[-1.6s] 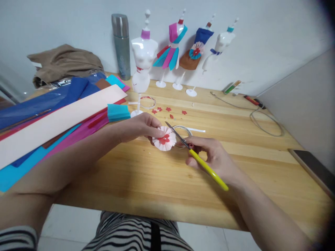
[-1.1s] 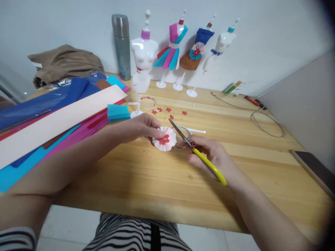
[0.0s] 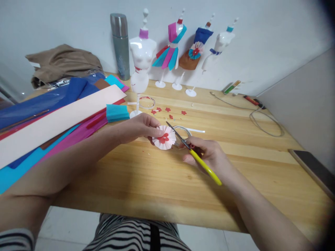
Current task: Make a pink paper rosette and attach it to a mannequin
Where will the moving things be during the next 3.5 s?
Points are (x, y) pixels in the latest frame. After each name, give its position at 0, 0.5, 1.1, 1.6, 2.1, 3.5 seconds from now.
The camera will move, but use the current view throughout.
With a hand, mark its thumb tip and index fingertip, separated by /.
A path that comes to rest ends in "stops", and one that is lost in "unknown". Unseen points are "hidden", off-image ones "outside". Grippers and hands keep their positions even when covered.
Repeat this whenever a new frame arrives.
pink paper rosette with red flower center: (164, 138) (165, 138) (164, 137) (165, 130) (167, 120) (166, 123)
scissors with yellow and red handles: (192, 151) (195, 153) (195, 153) (204, 149) (188, 151) (191, 148)
left hand: (166, 137)/(164, 140) (166, 136)/(164, 140) (165, 136)/(163, 139) (166, 127)/(164, 132) (167, 118)/(165, 121) (166, 121)/(164, 126)
right hand: (177, 159)/(185, 155) (182, 161)/(189, 155) (179, 158)/(188, 158) (194, 154)/(189, 148) (182, 152)/(174, 147) (182, 146)/(176, 149)

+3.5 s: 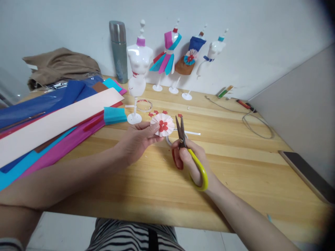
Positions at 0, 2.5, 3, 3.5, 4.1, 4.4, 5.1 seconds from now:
pink paper rosette with red flower center: (162, 125) (162, 127) (161, 126) (160, 126) (165, 155) stops
scissors with yellow and red handles: (186, 150) (176, 153) (177, 153) (178, 153) (189, 149) stops
left hand: (162, 124)/(161, 129) (162, 126)/(162, 126) (160, 126)/(161, 125) (159, 123)/(159, 126) (169, 154)/(164, 158) (168, 144)/(166, 153) (170, 154)/(165, 154)
right hand: (177, 148)/(173, 151) (168, 150)/(164, 154) unknown

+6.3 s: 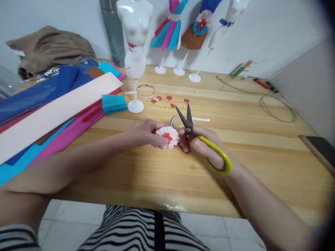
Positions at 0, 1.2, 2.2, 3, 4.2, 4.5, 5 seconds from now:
pink paper rosette with red flower center: (167, 137) (166, 135) (165, 132) (164, 129) (167, 136) (164, 124) (157, 109)
scissors with yellow and red handles: (197, 138) (196, 144) (197, 150) (196, 145) (172, 150) stops
left hand: (170, 145)/(169, 144) (173, 139)/(166, 138) (170, 134)/(164, 134) (171, 131)/(163, 132) (171, 141)/(169, 137) (170, 125)/(169, 123) (159, 114)/(158, 114)
right hand: (189, 140)/(179, 136) (188, 150)/(181, 145) (187, 158)/(180, 153) (179, 148)/(182, 148) (166, 137)/(168, 130) (161, 120)/(172, 122) (155, 102)/(164, 106)

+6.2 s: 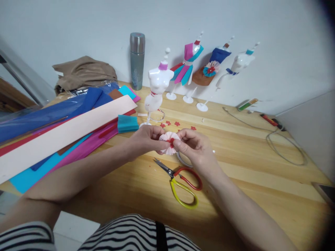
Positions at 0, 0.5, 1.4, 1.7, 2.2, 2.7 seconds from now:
pink paper rosette with red flower center: (170, 143) (171, 141) (169, 144) (167, 144) (166, 144) (171, 136)
left hand: (172, 148)/(169, 145) (173, 146)/(169, 144) (174, 145)/(168, 145) (173, 146)/(166, 146) (172, 148)/(168, 146) (169, 139)/(167, 137)
right hand: (168, 140)/(175, 145) (171, 138)/(177, 142) (170, 139)/(174, 146) (168, 143)/(173, 148) (166, 143)/(173, 147) (175, 132)/(180, 138)

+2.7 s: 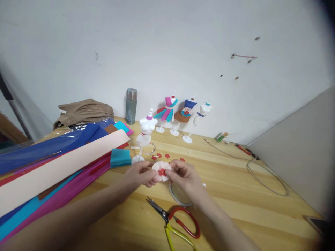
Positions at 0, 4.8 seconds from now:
pink paper rosette with red flower center: (162, 172) (168, 109)
left hand: (159, 174)/(158, 172) (145, 118)/(143, 121)
right hand: (164, 168)/(170, 173) (165, 130)/(164, 129)

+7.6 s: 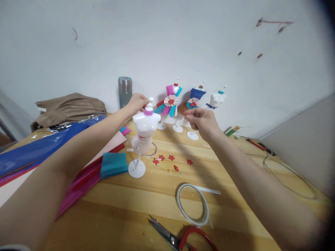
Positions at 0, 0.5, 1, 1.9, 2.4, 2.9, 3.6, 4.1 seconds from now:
left hand: (150, 103)/(149, 104) (139, 106)/(136, 110) (165, 101)/(167, 101) (150, 106)/(150, 106) (169, 104)/(169, 104) (172, 101)/(168, 104) (169, 102)/(168, 103) (167, 101)/(165, 103)
right hand: (183, 116)/(185, 115) (180, 111)/(178, 102) (179, 83)/(181, 80) (177, 77)/(176, 79) (179, 79)/(175, 84) stops

